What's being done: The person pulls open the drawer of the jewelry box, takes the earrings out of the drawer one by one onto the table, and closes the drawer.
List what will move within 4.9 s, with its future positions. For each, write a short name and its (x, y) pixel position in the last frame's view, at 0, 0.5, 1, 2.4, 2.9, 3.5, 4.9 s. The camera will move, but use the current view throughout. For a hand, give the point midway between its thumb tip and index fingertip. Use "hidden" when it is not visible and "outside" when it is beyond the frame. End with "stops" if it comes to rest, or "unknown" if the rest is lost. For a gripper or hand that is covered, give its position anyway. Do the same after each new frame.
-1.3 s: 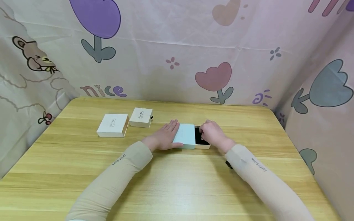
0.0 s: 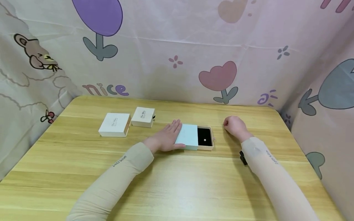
small pearl earring: (205, 140) (205, 140) (205, 140) hidden (226, 127) (230, 127) hidden
right hand: (223, 127) (222, 126) (218, 124) (208, 139) (226, 126) (230, 129) (211, 132)

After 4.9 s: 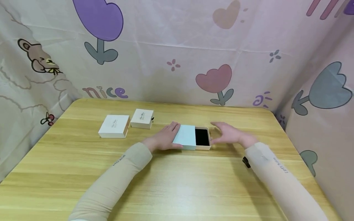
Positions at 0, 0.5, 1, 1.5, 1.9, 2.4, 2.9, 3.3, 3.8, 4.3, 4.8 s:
light blue jewelry box with sliding drawer: (186, 137) (186, 137) (185, 137) (184, 137) (184, 137) (184, 136) (184, 136) (184, 136) (184, 136) (192, 130) (196, 123)
right hand: (208, 132) (203, 137) (202, 137) (196, 136) (197, 137) unknown

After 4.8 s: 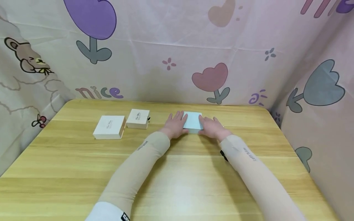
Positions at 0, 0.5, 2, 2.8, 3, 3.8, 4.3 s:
small cream jewelry box with black pull tab: (138, 118) (138, 118) (144, 121) (160, 131) (160, 132) (169, 135) (175, 136)
right hand: (196, 124) (197, 121) (219, 122) (219, 126) unknown

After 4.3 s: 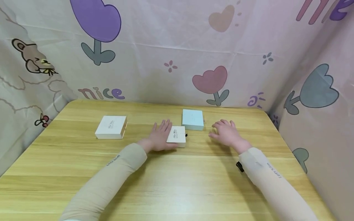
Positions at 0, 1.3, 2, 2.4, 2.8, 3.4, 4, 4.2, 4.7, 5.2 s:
right hand: (208, 131) (186, 137) (187, 139) (193, 138) (197, 138) (197, 140) (199, 140) (199, 140) (198, 134) (192, 138)

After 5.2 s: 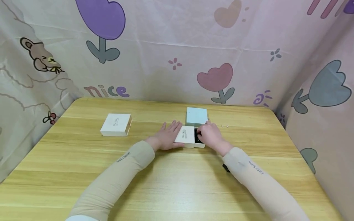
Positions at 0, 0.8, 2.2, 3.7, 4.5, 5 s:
small star earring: (198, 133) (199, 132) (230, 126) stops
right hand: (196, 137) (196, 135) (230, 127) (194, 140) (197, 142) (198, 137)

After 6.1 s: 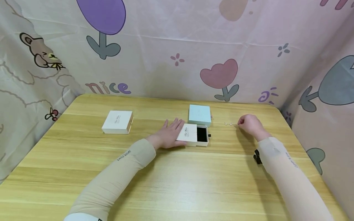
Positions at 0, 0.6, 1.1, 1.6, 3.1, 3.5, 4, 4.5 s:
right hand: (237, 126) (237, 128) (236, 128) (235, 121) (202, 134) (199, 135) (197, 135) (192, 135)

